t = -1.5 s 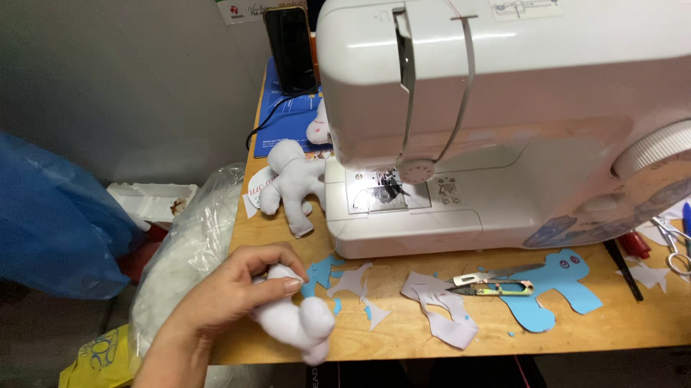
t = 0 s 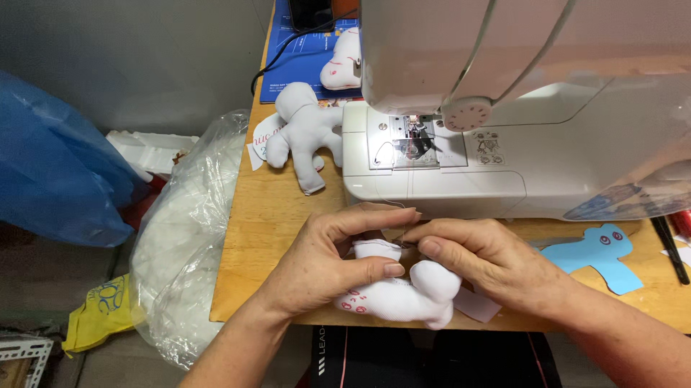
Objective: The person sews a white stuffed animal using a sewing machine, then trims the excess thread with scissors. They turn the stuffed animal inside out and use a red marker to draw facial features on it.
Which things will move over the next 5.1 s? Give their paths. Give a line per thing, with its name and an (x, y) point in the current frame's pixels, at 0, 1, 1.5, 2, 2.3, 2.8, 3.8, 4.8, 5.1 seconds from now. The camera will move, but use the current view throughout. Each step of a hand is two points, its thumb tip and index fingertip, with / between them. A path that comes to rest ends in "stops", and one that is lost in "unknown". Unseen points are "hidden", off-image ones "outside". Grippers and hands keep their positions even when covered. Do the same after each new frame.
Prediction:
white stuffed animal with red face: (395, 291) (398, 294) (418, 283) (424, 258) (432, 277) (435, 314) (397, 289) (397, 280) (420, 278)
metal thread snips: (410, 245) (437, 264) (473, 259) (492, 247) (557, 246) (591, 228) (503, 276) (574, 263) (534, 274)
left hand: (402, 278)/(412, 222) (411, 282)/(419, 224) (407, 262)/(413, 252) (455, 313)/(406, 202) (457, 317)/(423, 256) (447, 331)/(435, 296) (424, 354)/(429, 370) (420, 346)/(429, 352) (462, 379)/(466, 376)
right hand: (428, 251)/(400, 250) (418, 312)/(422, 279) (443, 295)/(451, 274) (457, 283)/(480, 262) (540, 299)/(504, 230) (547, 239)/(552, 257) (508, 304)/(499, 253) (604, 285)/(533, 245) (495, 307)/(460, 253)

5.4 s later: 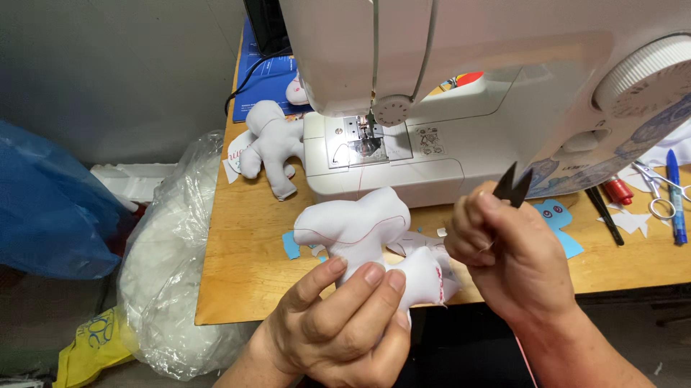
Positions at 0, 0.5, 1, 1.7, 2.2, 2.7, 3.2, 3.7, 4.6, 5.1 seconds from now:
white stuffed animal with red face: (365, 248) (392, 257) (364, 246) (383, 237) (385, 229) (378, 228) (384, 237) (385, 209) (393, 206) (392, 201)
metal thread snips: (507, 196) (489, 228) (587, 204) (455, 239) (450, 241) (459, 237) (457, 234) (476, 209) (473, 198) (474, 198)
left hand: (390, 332)/(399, 330) (408, 335)/(412, 339) (370, 286)/(357, 254) (389, 246)/(369, 189) (412, 253)/(375, 187) (398, 247)/(367, 201) (410, 269)/(392, 217) (373, 242)/(345, 167) (380, 241)/(343, 156) (358, 224)/(357, 172)
right hand: (479, 203)/(496, 241) (426, 255)/(433, 209) (554, 176)/(529, 190) (407, 266)/(418, 220) (407, 257)/(419, 227) (416, 257)/(425, 219) (414, 262)/(399, 203) (431, 246)/(427, 168) (432, 196)/(414, 184) (437, 190)/(415, 177)

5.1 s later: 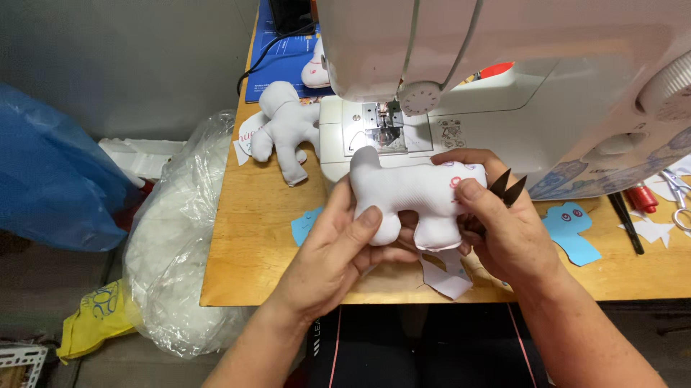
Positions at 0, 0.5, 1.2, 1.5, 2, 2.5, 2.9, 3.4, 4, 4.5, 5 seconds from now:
white stuffed animal with red face: (412, 194) (409, 197) (398, 184) (398, 183) (401, 188) (406, 190) (406, 185) (402, 191) (399, 192) (396, 195) (407, 204)
metal thread snips: (500, 196) (496, 197) (483, 240) (483, 245) (494, 254) (512, 247) (525, 232) (531, 227) (505, 228) (503, 223) (513, 197)
left hand: (377, 216)/(377, 161) (374, 213)/(390, 173) (375, 207)/(374, 167) (373, 206)/(378, 171) (383, 220)/(386, 188) (399, 226)/(389, 208) (393, 225)/(387, 201) (393, 229)/(379, 205) (381, 217)/(382, 186) (371, 213)/(371, 180) (381, 216)/(387, 193)
right hand: (461, 185)/(438, 170) (462, 189)/(434, 167) (441, 214)/(462, 193) (429, 227)/(472, 202) (444, 232)/(479, 205) (457, 212)/(485, 189) (454, 218)/(507, 185) (458, 217)/(480, 198) (449, 232)/(461, 223) (453, 230)/(454, 223) (496, 180)/(448, 167)

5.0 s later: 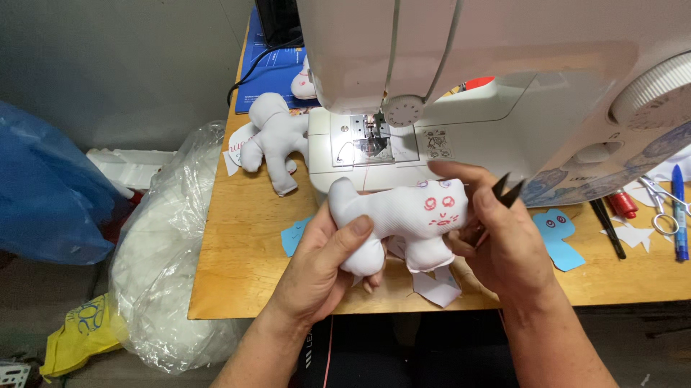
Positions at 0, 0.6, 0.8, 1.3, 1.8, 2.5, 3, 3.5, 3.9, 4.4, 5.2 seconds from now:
white stuffed animal with red face: (395, 213) (398, 212) (398, 220) (401, 214) (404, 211) (405, 220) (407, 239) (407, 256) (412, 260) (405, 259) (405, 245)
metal thread snips: (497, 205) (474, 222) (473, 223) (474, 221) (474, 226) (487, 227) (488, 234) (489, 238) (494, 238) (481, 234) (483, 234)
left hand: (369, 225)/(375, 203) (375, 220)/(378, 190) (376, 233)/(386, 204) (378, 243)/(382, 198) (372, 233)/(376, 193) (378, 255)/(381, 215) (363, 246)/(376, 209) (352, 289)/(375, 240) (344, 302)/(372, 248) (360, 290)/(359, 256) (371, 288)/(377, 228)
right hand: (480, 189)/(434, 176) (419, 257)/(427, 189) (425, 266)/(419, 198) (429, 257)/(422, 190) (429, 255)/(436, 169) (436, 258)/(442, 196) (445, 274)/(439, 209) (459, 289)/(436, 221) (467, 289)/(442, 222) (457, 286)/(431, 223) (448, 279)/(431, 212)

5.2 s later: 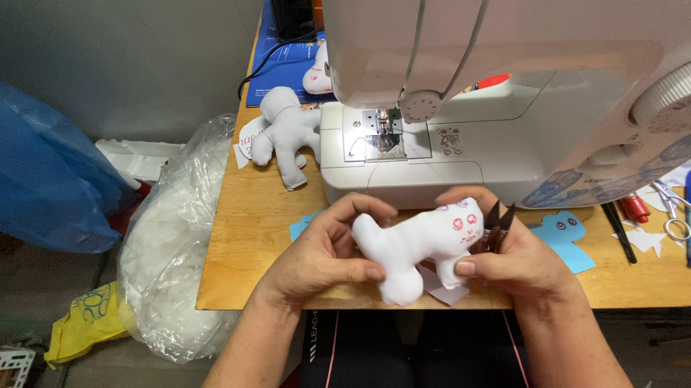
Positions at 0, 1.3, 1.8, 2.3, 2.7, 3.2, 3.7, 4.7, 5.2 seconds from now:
red marker: (634, 208) (636, 204) (688, 199) (650, 240) (471, 241) (471, 232) (492, 254) (460, 223) (467, 221)
red marker cap: hidden hidden hidden (606, 234) (416, 266) (413, 265) (420, 282) (326, 222) (327, 227)
left hand: (383, 281)/(390, 221) (403, 262)/(372, 212) (410, 258)/(367, 211) (404, 256)/(375, 225) (433, 275)/(419, 243) (433, 285)/(399, 277) (432, 296)/(422, 309) (407, 250)/(363, 250) (400, 260)/(370, 245)
right hand: (459, 274)/(443, 207) (623, 203)/(642, 206) (671, 190)/(679, 196) outside/(686, 247) (481, 255)/(479, 238) (480, 252)/(471, 236) (515, 270)/(504, 252) (456, 238)/(468, 217) (461, 235)/(472, 216)

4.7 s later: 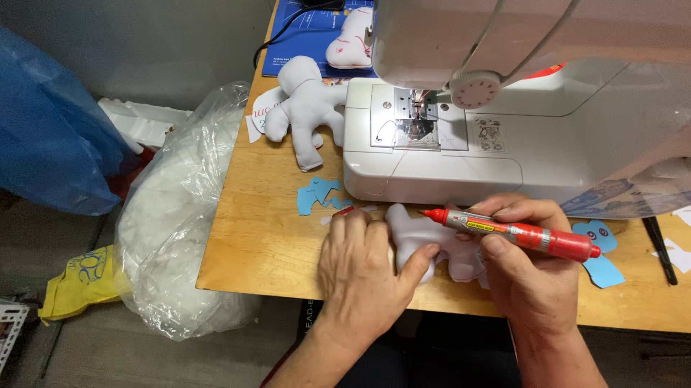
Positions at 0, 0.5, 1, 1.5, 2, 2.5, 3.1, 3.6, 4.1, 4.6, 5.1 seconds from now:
white stuffed animal with red face: (432, 236) (436, 239) (434, 240) (433, 240) (433, 239) (435, 240) (437, 239) (443, 237) stops
red marker: (510, 233) (517, 231) (503, 236) (491, 240) (489, 238) (491, 239) (504, 239) (572, 233) (573, 242) (541, 255) (509, 300)
red marker cap: (344, 212) (345, 218) (345, 218) (345, 218) (345, 218) (345, 218) (345, 218) (346, 222) (345, 227) (349, 225) (352, 224)
left hand: (431, 252)/(381, 246) (420, 260)/(390, 242) (422, 262)/(391, 251) (422, 263)/(391, 253) (422, 262)/(391, 253) (424, 263)/(393, 254) (426, 261)/(393, 249) (347, 231)/(346, 220) (349, 237)/(347, 228) (395, 270)/(390, 234) (414, 292)/(427, 243)
right hand: (491, 246)/(508, 224) (498, 243)/(512, 223) (471, 240)/(496, 227) (458, 243)/(478, 230) (456, 243)/(476, 228) (459, 244)/(480, 229) (474, 242)/(496, 231) (552, 231)/(577, 224) (557, 243)/(573, 235) (509, 261)/(544, 244) (467, 300)/(499, 287)

